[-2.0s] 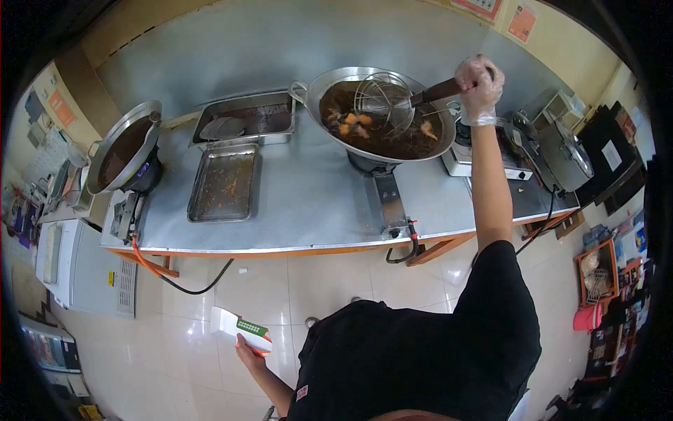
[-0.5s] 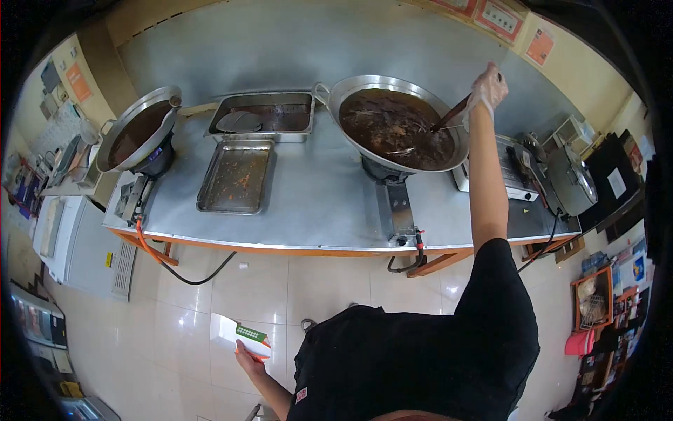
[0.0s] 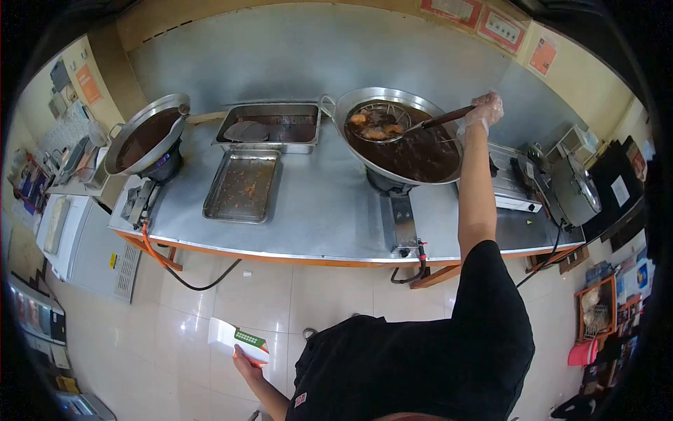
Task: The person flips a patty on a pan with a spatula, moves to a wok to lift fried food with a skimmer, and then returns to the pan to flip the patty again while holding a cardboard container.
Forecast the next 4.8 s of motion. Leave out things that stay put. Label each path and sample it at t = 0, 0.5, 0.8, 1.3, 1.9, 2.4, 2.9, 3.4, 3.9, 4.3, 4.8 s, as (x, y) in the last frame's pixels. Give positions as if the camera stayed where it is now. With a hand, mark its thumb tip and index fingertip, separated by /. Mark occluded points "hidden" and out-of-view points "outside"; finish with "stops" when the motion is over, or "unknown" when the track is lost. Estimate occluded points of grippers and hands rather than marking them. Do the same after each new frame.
wire skimmer with wooden handle: (412, 128) (428, 139) (421, 136) (408, 129) (424, 150) (438, 151) (408, 136) (392, 135) (419, 145) (419, 150) (401, 135)
white cardboard food container: (239, 340) (240, 335) (240, 338) (265, 381) (252, 362) (254, 360) (256, 358) (260, 377) (260, 374) (260, 380) (259, 384)
golden fried food pieces: (374, 128) (396, 145) (392, 148) (368, 162) (385, 160) (389, 143) (404, 165) (359, 171) (356, 156) (372, 163) (347, 135)
left hand: (236, 346)/(240, 339) (238, 341)/(243, 336) (238, 342)/(242, 338) (268, 387)/(270, 388) (263, 351)/(265, 353) (263, 345)/(265, 347) (264, 349)/(266, 350) (263, 378)/(265, 379) (261, 376)/(265, 376) (262, 381)/(266, 386) (260, 381)/(263, 382)
right hand: (492, 93)/(488, 99) (490, 80)/(490, 86) (460, 84)/(457, 88) (415, 109)/(428, 116) (488, 87)/(479, 91) (527, 111)/(523, 115) (404, 105)/(413, 114) (394, 102)/(408, 114) (414, 100)/(422, 109) (472, 69)/(466, 76) (480, 86)/(476, 88)

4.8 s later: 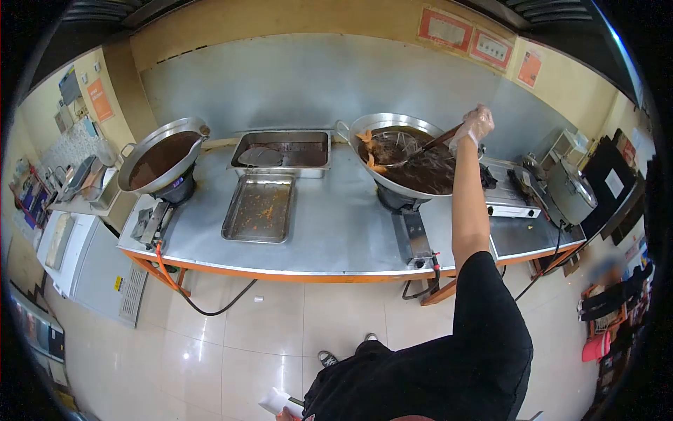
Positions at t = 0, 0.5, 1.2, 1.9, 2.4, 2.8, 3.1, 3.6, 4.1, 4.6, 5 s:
wire skimmer with wooden handle: (416, 153) (429, 150) (435, 156) (453, 157) (429, 157) (430, 136) (437, 122) (435, 128) (438, 143) (425, 143) (440, 133)
white cardboard food container: (283, 403) (277, 390) (279, 390) (294, 393) (311, 393) (307, 387) (306, 386) (309, 388) (310, 387) (309, 391) (304, 384)
golden fried food pieces: (371, 154) (399, 172) (408, 167) (408, 167) (385, 159) (401, 145) (412, 139) (412, 139) (412, 139) (398, 142) (414, 153)
left hand: (284, 400)/(287, 400) (278, 392)/(279, 394) (280, 391)/(277, 390) (296, 393)/(297, 394) (315, 393)/(312, 394) (305, 388)/(313, 392) (309, 386)/(305, 387) (313, 388)/(310, 389) (312, 387)/(307, 388) (311, 390)/(310, 391) (305, 383)/(305, 384)
right hand: (480, 105)/(476, 107) (446, 113)/(450, 125) (445, 126)/(451, 136) (451, 103)/(449, 108) (492, 95)/(488, 101) (469, 83)/(465, 88) (445, 92)/(449, 103) (427, 109)/(432, 113) (433, 85)/(432, 96) (486, 81)/(482, 89) (467, 88)/(469, 103)

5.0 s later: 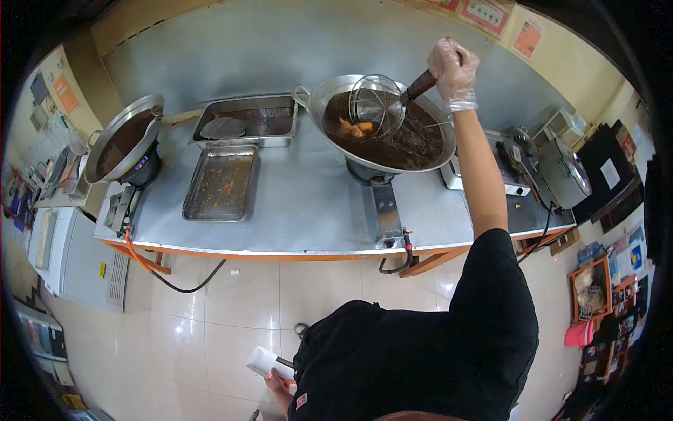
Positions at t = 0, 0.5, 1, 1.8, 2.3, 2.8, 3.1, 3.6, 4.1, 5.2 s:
wire skimmer with wooden handle: (401, 99) (423, 112) (409, 131) (395, 117) (401, 100) (393, 98) (405, 103) (400, 92) (381, 105) (385, 137)
white cardboard food container: (271, 366) (272, 369) (272, 369) (270, 369) (272, 372) (273, 371) (273, 373) (269, 365) (268, 372) (255, 374)
left hand: (273, 366)/(273, 366) (274, 368)/(274, 368) (273, 370)/(273, 369) (270, 370)/(274, 371) (275, 374)/(279, 376) (272, 373)/(272, 373) (276, 374)/(273, 375) (268, 366)/(267, 367) (268, 372)/(264, 372) (255, 375)/(250, 374)
right hand: (439, 42)/(443, 61) (418, 88)/(433, 99) (466, 56)/(461, 66) (429, 75)/(436, 93) (421, 82)/(436, 95) (379, 74)/(390, 81) (390, 51)/(402, 67) (410, 40)/(420, 59) (358, 81)/(369, 88) (465, 109)/(455, 118)

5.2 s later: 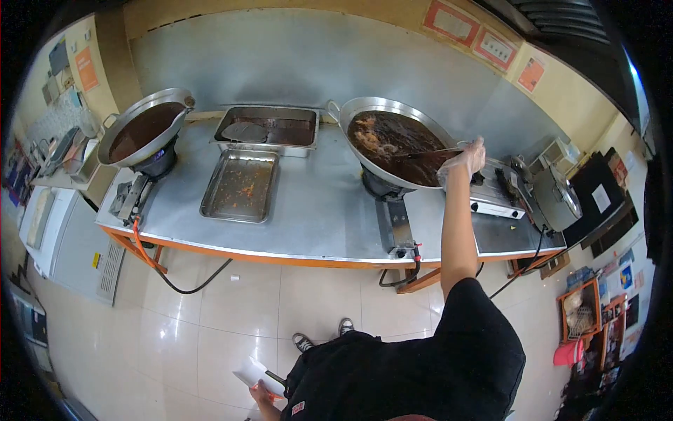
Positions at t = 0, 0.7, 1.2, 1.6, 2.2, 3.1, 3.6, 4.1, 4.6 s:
wire skimmer with wooden handle: (408, 156) (421, 179) (442, 186) stops
white cardboard food container: (261, 378) (269, 356) (345, 350) (435, 315) (505, 249) (500, 242) (499, 236) (501, 234) (506, 230)
left hand: (261, 378)/(255, 378) (269, 358)/(267, 354) (344, 359)/(339, 360) (436, 315)/(432, 316) (509, 248)/(503, 245) (502, 240)/(493, 235) (501, 235)/(493, 231) (504, 233)/(495, 229) (504, 230)/(499, 225)
right hand: (481, 137)/(473, 144) (484, 190)/(475, 195) (475, 329)/(470, 336) (465, 375)/(461, 378) (553, 229)/(552, 231) (536, 195)/(533, 187) (537, 190)/(534, 184) (536, 200)/(532, 192) (534, 199)/(531, 190)

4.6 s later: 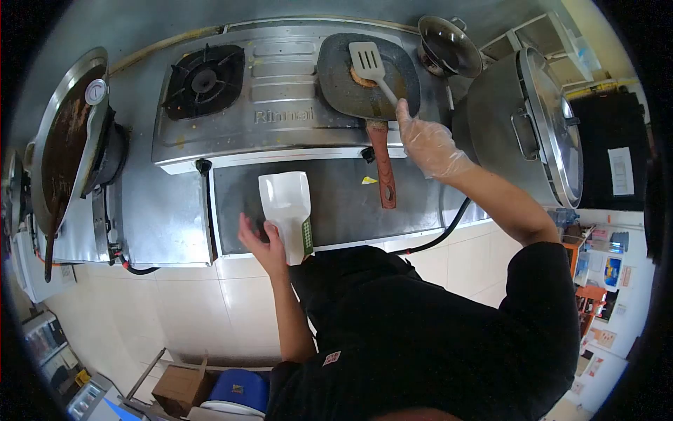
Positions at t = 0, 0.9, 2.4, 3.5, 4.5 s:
slotted spatula: (380, 81) (376, 85) (401, 102) (399, 70) (371, 77)
left hand: (267, 224)/(244, 215) (393, 197)/(400, 202) (388, 192)/(395, 195) unknown
right hand: (417, 134)/(408, 104) (417, 130)/(410, 102) (457, 121)/(448, 106) (452, 121)/(449, 104) (419, 104)/(404, 86)

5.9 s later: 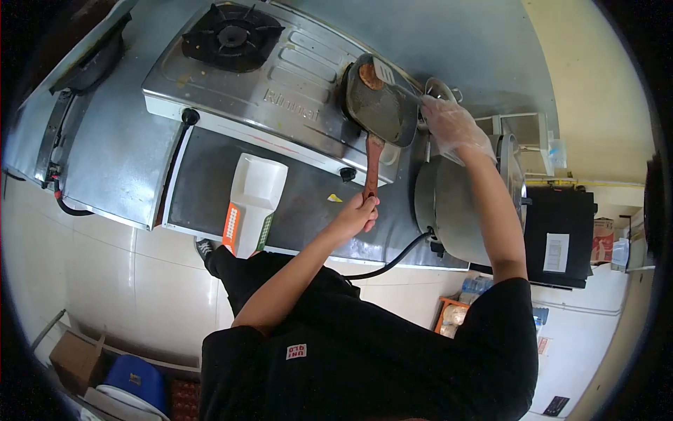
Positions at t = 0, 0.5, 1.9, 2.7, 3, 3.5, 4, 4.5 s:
slotted spatula: (397, 85) (388, 112) (414, 109) (417, 105) (395, 114) (409, 100) (395, 119) (393, 111)
round brown patty: (370, 76) (375, 101) (419, 102) (416, 100) (402, 99) (401, 97) (391, 106) (390, 96)
right hand: (431, 117)/(428, 112) (418, 148)/(417, 136) (430, 144)/(430, 140) (430, 144)/(434, 138) (408, 158)/(413, 135) (435, 133)/(435, 126) (408, 158)/(412, 147) (403, 149)/(404, 137)

